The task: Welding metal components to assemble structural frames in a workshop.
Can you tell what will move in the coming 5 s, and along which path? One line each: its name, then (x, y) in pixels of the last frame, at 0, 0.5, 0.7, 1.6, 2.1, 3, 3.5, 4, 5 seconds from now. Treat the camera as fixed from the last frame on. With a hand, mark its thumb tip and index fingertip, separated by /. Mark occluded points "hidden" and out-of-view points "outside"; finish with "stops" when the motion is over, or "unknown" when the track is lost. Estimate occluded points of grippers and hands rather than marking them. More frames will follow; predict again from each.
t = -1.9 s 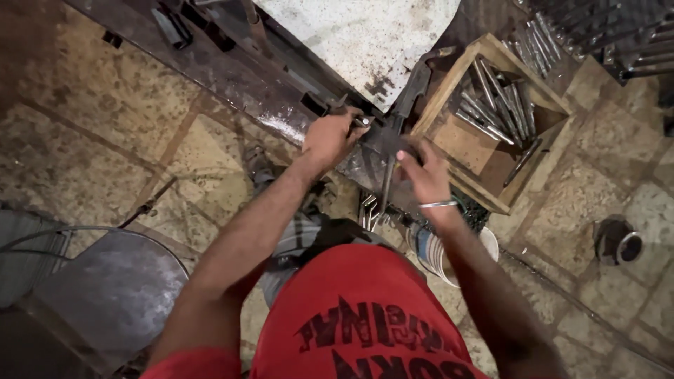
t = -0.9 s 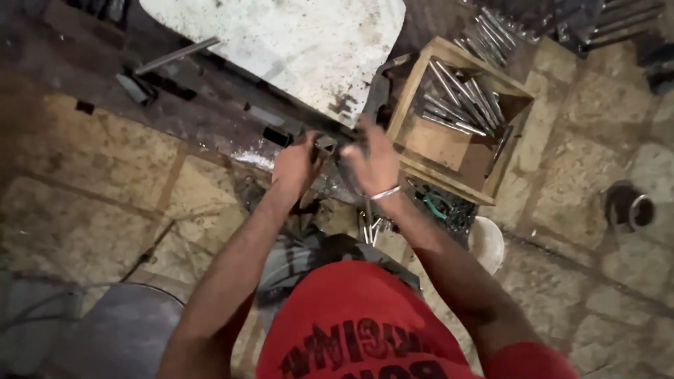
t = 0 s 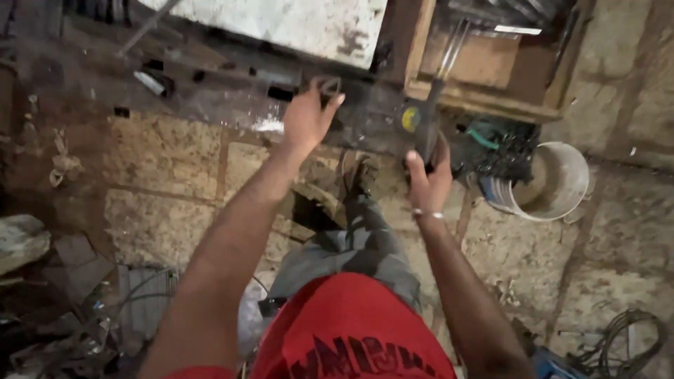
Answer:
black MIG welding torch: (429, 118) (367, 167) (359, 159) (353, 151) (351, 152) (406, 194) (440, 211) (387, 205) (440, 268)
left hand: (343, 95)/(322, 75) (344, 92)/(330, 75) (341, 93)/(329, 83) (341, 92)/(331, 77) (340, 90)/(325, 69) (339, 94)/(321, 75) outside unknown
right hand: (413, 150)/(437, 128) (367, 192)/(389, 187) (361, 181)/(378, 167) (353, 168)/(374, 162) (349, 169)/(366, 166) (398, 224)/(412, 214) (429, 243)/(433, 238) (395, 244)/(408, 218) (450, 308)/(432, 255)

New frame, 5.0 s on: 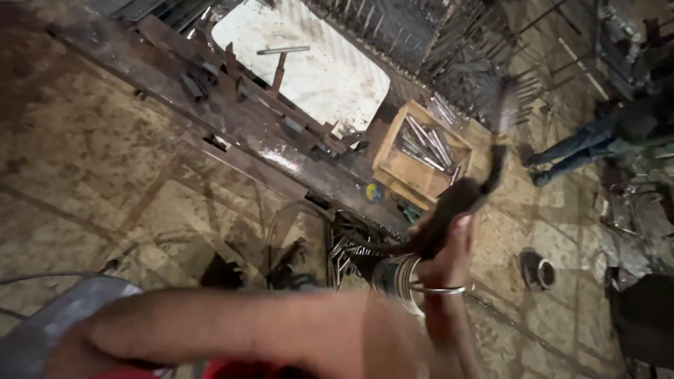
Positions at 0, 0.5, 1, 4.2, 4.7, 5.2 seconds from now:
black MIG welding torch: (461, 198) (583, 197) hidden hidden hidden hidden
left hand: (427, 324)/(432, 243) (324, 220)/(326, 213) (344, 167)/(326, 158) (355, 145)/(344, 137) stops
right hand: (468, 216)/(450, 201) (625, 183)/(586, 183) (506, 122)/(498, 139) unknown

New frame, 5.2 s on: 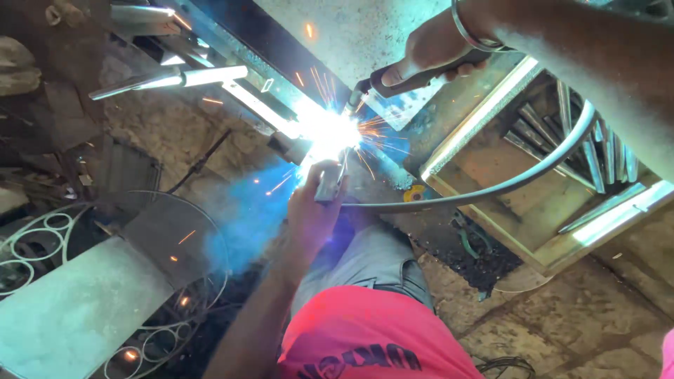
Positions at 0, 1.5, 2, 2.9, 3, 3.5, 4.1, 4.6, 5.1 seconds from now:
black MIG welding torch: hidden (428, 109) (429, 115) (435, 138) (437, 140) (438, 153) (432, 171) (425, 178) (421, 183)
short steel angle piece: (331, 179) (329, 178) (331, 177) (333, 171) (333, 173) (337, 173) (338, 172) (338, 173) (335, 166)
left hand: (347, 181)/(333, 164) (347, 178)/(337, 166) (348, 178)/(337, 163) (347, 179)/(336, 158) (349, 178)/(337, 158) (352, 178)/(343, 161) (353, 179)/(341, 163) (355, 181)/(347, 162) (350, 175)/(341, 161)

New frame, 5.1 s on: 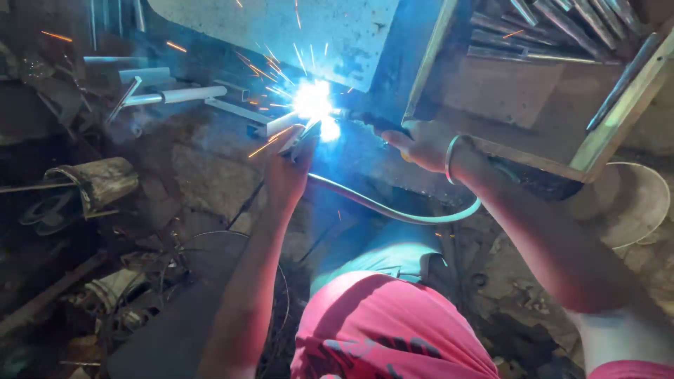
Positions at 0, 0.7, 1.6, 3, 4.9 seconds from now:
black MIG welding torch: (384, 126) (386, 133) (385, 141) (387, 151) (644, 290)
short steel angle piece: (300, 137) (298, 138) (297, 136) (302, 132) (304, 115)
left hand: (315, 141)/(305, 132) (314, 143)/(310, 129) (313, 140)/(302, 126) (314, 140)/(305, 130) (304, 206)/(303, 196)
right hand: (384, 135)/(402, 147) (383, 142)/(397, 136) (387, 155)/(399, 153) (384, 164)/(404, 166) outside/(659, 269)

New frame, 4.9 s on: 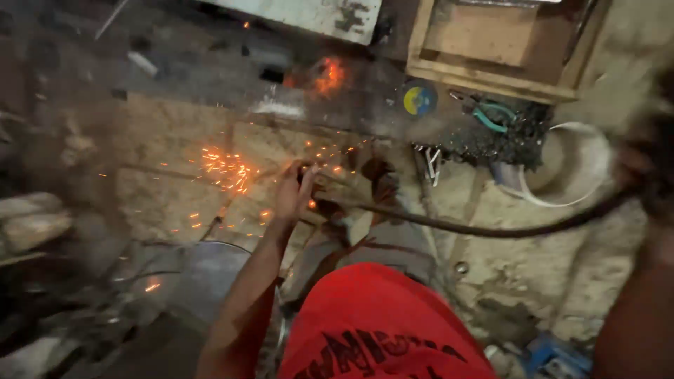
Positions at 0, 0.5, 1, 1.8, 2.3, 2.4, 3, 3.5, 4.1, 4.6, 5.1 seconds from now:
black MIG welding torch: (651, 168) (593, 242) (336, 177) (308, 151) (311, 147) (309, 147) (305, 145) (306, 144) (312, 147) stops
left hand: (315, 164)/(309, 158) (337, 185)/(328, 173) (289, 170)/(284, 159) (301, 143)/(294, 115) (301, 144)/(296, 117) (300, 143)/(295, 118) (289, 137)/(291, 119) (291, 138)/(293, 118) (298, 143)/(298, 118) stops
right hand: outside/(660, 144) (566, 233)/(559, 234) (339, 195)/(345, 186) (302, 173)/(325, 161) (304, 168)/(323, 156) (303, 167)/(322, 156) (294, 162)/(318, 155) (298, 163)/(319, 154) (304, 167)/(328, 160) stops

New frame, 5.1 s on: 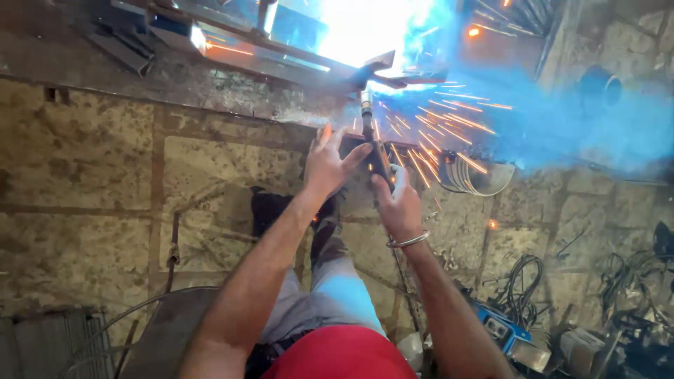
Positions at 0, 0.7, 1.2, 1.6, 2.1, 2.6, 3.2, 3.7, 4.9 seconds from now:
black MIG welding torch: (377, 156) (379, 157) (381, 157) (381, 157) (381, 158) (408, 180) (473, 160) outside outside
left hand: (369, 149)/(344, 126) (371, 150)/(344, 128) (372, 151)/(343, 127) (372, 152)/(344, 129) (372, 153)/(345, 128) (324, 161)/(308, 135) (206, 205)/(192, 193) (152, 263)/(140, 271) (96, 190)/(54, 176)
right hand: (375, 177)/(392, 166) (376, 175)/(391, 168) (377, 176)/(391, 168) (378, 176)/(390, 168) (380, 177)/(393, 168) (407, 211)/(421, 193) (473, 205)/(476, 181) outside (465, 44)/(477, 21)

